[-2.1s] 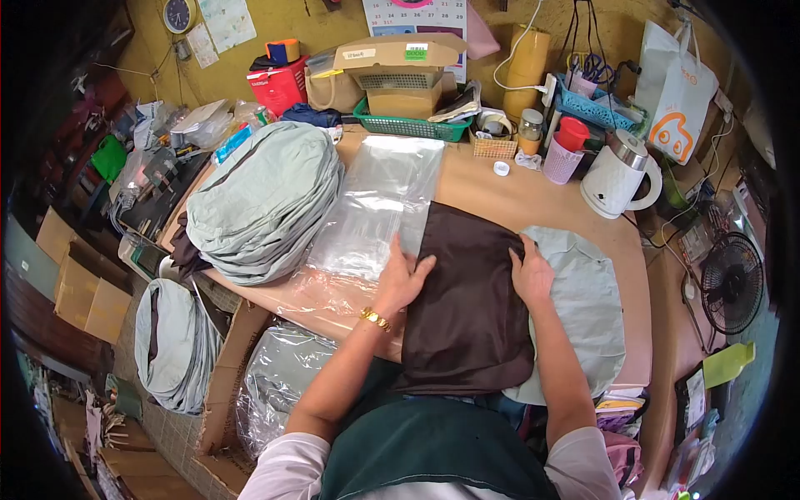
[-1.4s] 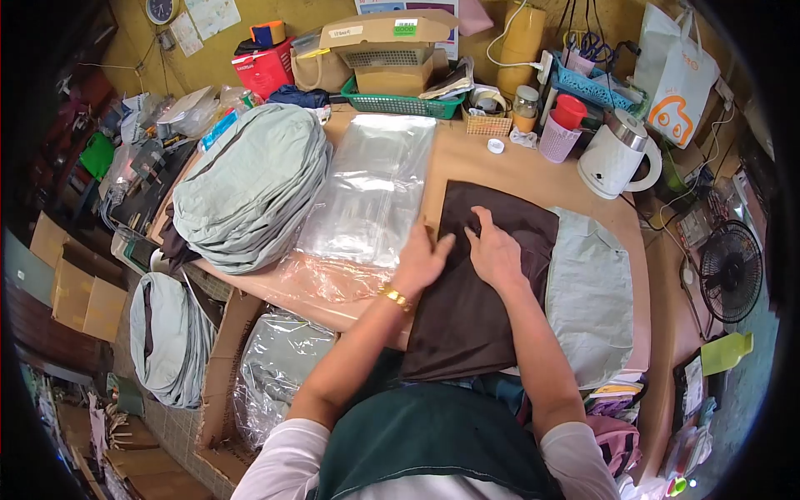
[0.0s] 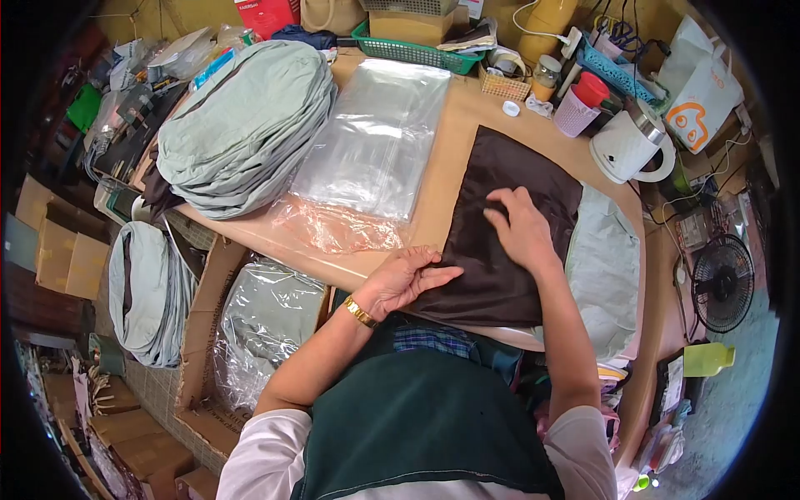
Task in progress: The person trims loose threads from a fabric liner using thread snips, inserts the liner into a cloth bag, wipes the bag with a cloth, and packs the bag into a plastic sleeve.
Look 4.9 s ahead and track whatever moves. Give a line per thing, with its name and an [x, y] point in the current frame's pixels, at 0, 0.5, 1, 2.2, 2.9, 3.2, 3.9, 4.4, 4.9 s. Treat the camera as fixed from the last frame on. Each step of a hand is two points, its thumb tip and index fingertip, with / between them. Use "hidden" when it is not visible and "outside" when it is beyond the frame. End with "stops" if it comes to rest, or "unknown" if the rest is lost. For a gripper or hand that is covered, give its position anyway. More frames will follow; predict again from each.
black thread snips: hidden [453, 257] hidden [514, 262] [528, 262] [530, 263] [469, 268] [460, 267] [498, 247]
left hand: [431, 245]/[437, 256] [428, 244]/[434, 258] [440, 262]/[438, 268] [382, 226]/[385, 246] [429, 252]/[428, 262] [460, 267]/[456, 271] [440, 254]/[441, 266] [442, 257]/[441, 270] [418, 246]/[425, 261]
right hand: [490, 211]/[498, 198] [461, 267]/[466, 256] [480, 253]/[497, 232] [506, 255]/[511, 259] [513, 250]/[518, 256] [515, 248]/[521, 256] [472, 275]/[479, 261] [465, 270]/[477, 267] [483, 248]/[505, 221]

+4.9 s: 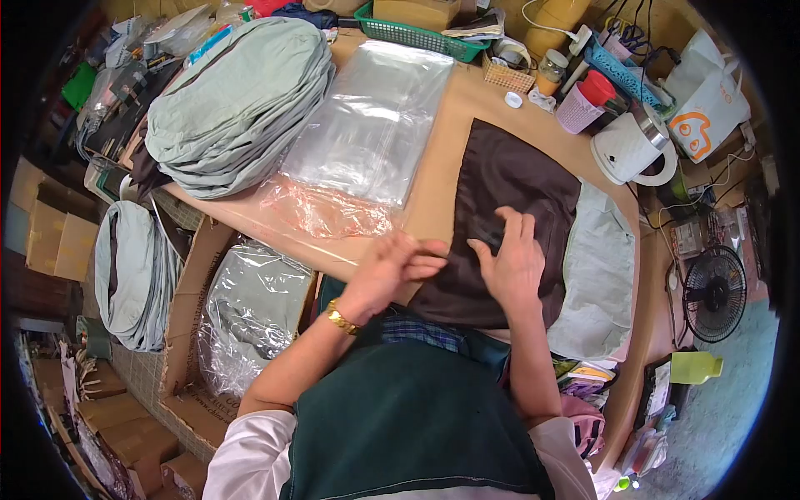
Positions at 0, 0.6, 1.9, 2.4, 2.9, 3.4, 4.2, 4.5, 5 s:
dark brown fabric liner: [506, 222] [508, 199] [498, 203] [499, 204] [497, 203] [495, 204] [492, 206] [502, 205] [506, 211]
black thread snips: [495, 240] hidden [444, 272] [480, 269] [492, 247] [443, 277] [480, 241] [500, 244] [499, 248]
left hand: [411, 234]/[418, 250] [428, 266]/[409, 283] [399, 269]/[401, 280] [406, 268]/[409, 276] [402, 265]/[414, 273] [404, 263]/[421, 273] [403, 275]/[393, 288] [378, 264]/[371, 281] [441, 262]/[427, 259]
right hand: [479, 239]/[504, 213] [494, 184]/[515, 176] [444, 281]/[456, 264] [451, 261]/[473, 258] [473, 239]/[491, 230] [444, 284]/[458, 279] [469, 246]/[488, 228] [481, 242]/[501, 224] [481, 250]/[501, 233]

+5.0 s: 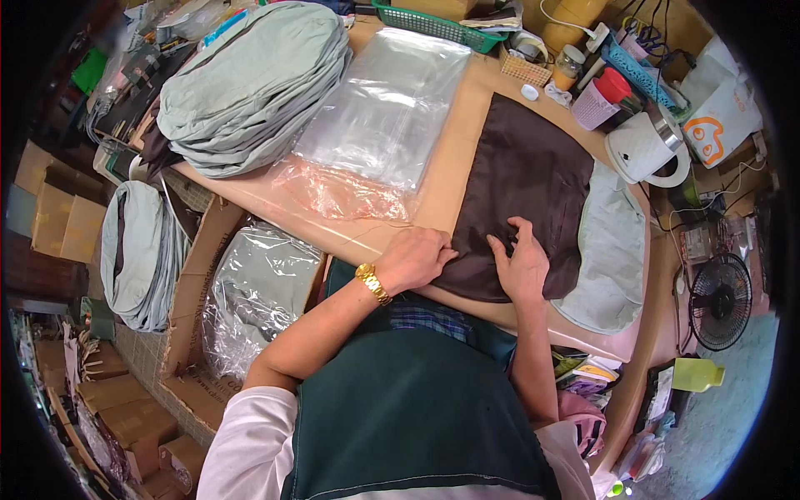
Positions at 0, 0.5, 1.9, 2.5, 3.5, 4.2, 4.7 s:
black thread snips: [511, 237] [476, 239] [477, 245] [510, 225] [450, 239] [502, 252] [503, 249]
left hand: [453, 248]/[439, 245] [440, 234]/[432, 231] [439, 244]/[441, 246] [446, 229]/[453, 225] [423, 228]/[427, 237] [386, 211]/[396, 216] [414, 248]/[410, 225]
right hand: [493, 239]/[514, 222] [480, 237]/[485, 231] [450, 242]/[461, 236] [484, 207]/[497, 216] [460, 251]/[462, 231] [489, 251]/[506, 225] [494, 253]/[510, 223]

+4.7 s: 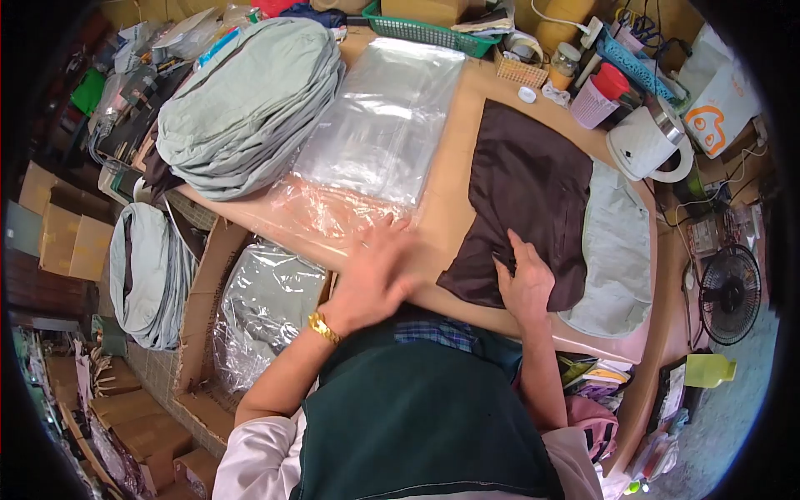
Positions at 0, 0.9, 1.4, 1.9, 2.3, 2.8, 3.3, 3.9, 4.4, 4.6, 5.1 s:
dark brown fabric liner: [522, 206] [483, 246] [504, 238] [485, 244] outside [519, 248] [505, 231] [532, 218] [473, 192] [525, 227] [492, 259]
pale gray-green cloth bag: [618, 252] [618, 252] [618, 252] [618, 252] [649, 119] [435, 149] [443, 152] [457, 195] [465, 172] [436, 168] [439, 168]
black thread snips: [506, 260] [475, 132] [595, 126] [537, 111] stops
left hand: [414, 266]/[409, 243] [429, 172]/[391, 133] [355, 314]/[338, 329] [404, 316]/[409, 307] [281, 239]/[350, 98] [450, 340]/[460, 317] [485, 289]/[483, 283] [512, 288]/[536, 244] [441, 180]/[451, 151] [479, 278]/[498, 271] [444, 238]/[446, 217]
right hand: [498, 264]/[512, 232] [461, 141]/[466, 139] [584, 120]/[582, 118] [478, 147]/[480, 130] unknown

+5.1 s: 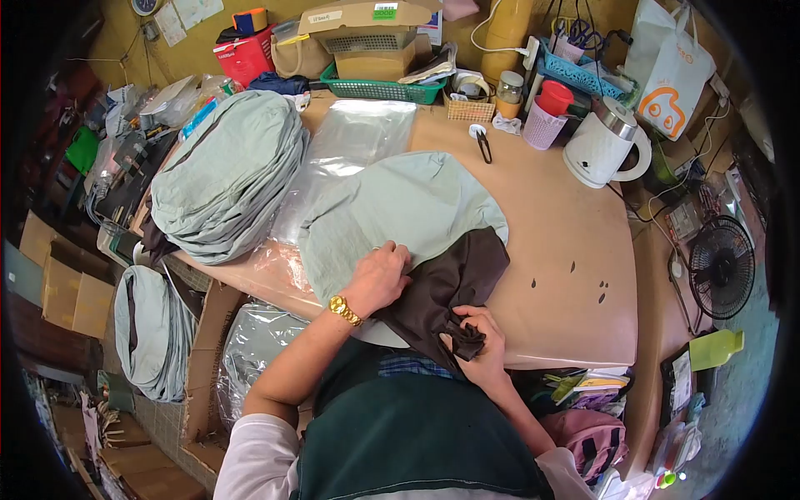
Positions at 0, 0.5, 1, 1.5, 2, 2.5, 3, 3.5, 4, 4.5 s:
dark brown fabric liner: [448, 294] [443, 294] [436, 281] [428, 265] [419, 247] [453, 320] [392, 342] [407, 298] [417, 269] [452, 274]
pale gray-green cloth bag: [394, 219] [390, 219] [426, 186] [472, 176] [439, 268] [437, 343] [401, 367] [427, 307] [455, 223] [458, 227]
left hand: [405, 281]/[404, 262] [413, 257]/[408, 249] [481, 300]/[495, 298] [485, 332]/[512, 313] [366, 285]/[378, 224] [339, 383]/[374, 354] [290, 328]/[283, 319] [307, 311]/[321, 290] [369, 310]/[369, 276] [413, 296]/[413, 262]
right hand: [444, 336]/[463, 329] [438, 341]/[458, 330] [461, 219]/[473, 194] [511, 154]/[525, 135] [473, 309]/[471, 289] [524, 359]/[531, 323] [539, 451]/[534, 423] [543, 351]/[537, 328] [528, 317]/[546, 283] [436, 313]/[449, 279]

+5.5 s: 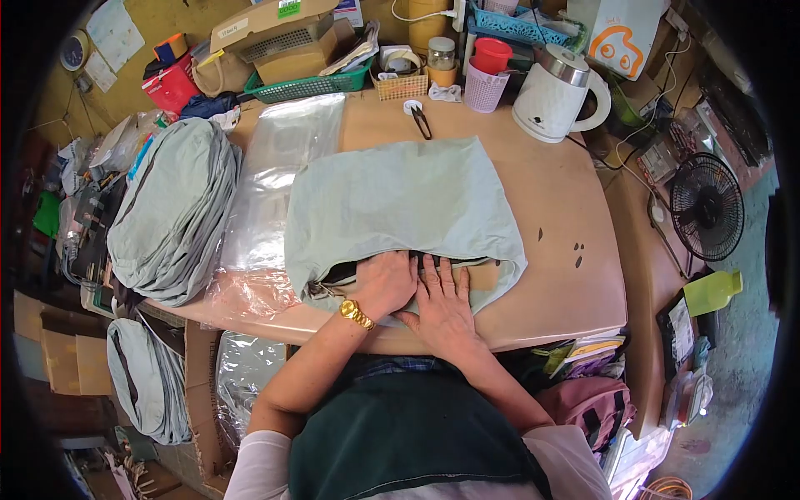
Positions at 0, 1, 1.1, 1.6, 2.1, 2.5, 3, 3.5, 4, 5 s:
dark brown fabric liner: [438, 261] [415, 252] [409, 256] [403, 275] [378, 275] [452, 289] [468, 291] hidden hidden hidden
pale gray-green cloth bag: [402, 210] [402, 206] [403, 209] [388, 220] [383, 225] [432, 244] [443, 242] [428, 253] [436, 265] [386, 276]
left hand: [413, 263]/[401, 251] [386, 241]/[384, 235] [382, 244]/[380, 238] [411, 242]/[411, 235] [324, 293]/[308, 283] [362, 306]/[356, 301] [382, 342]/[362, 326] [333, 346]/[320, 349] [337, 353]/[325, 353] [299, 231]/[299, 220]
right hand: [399, 311]/[417, 267] [401, 311]/[412, 266] [402, 311]/[414, 268] [395, 324]/[399, 283] [405, 327]/[402, 282] [384, 324]/[389, 310] [393, 331]/[392, 325] [503, 280]/[510, 286] [536, 291]/[545, 301] [497, 202]/[495, 198]

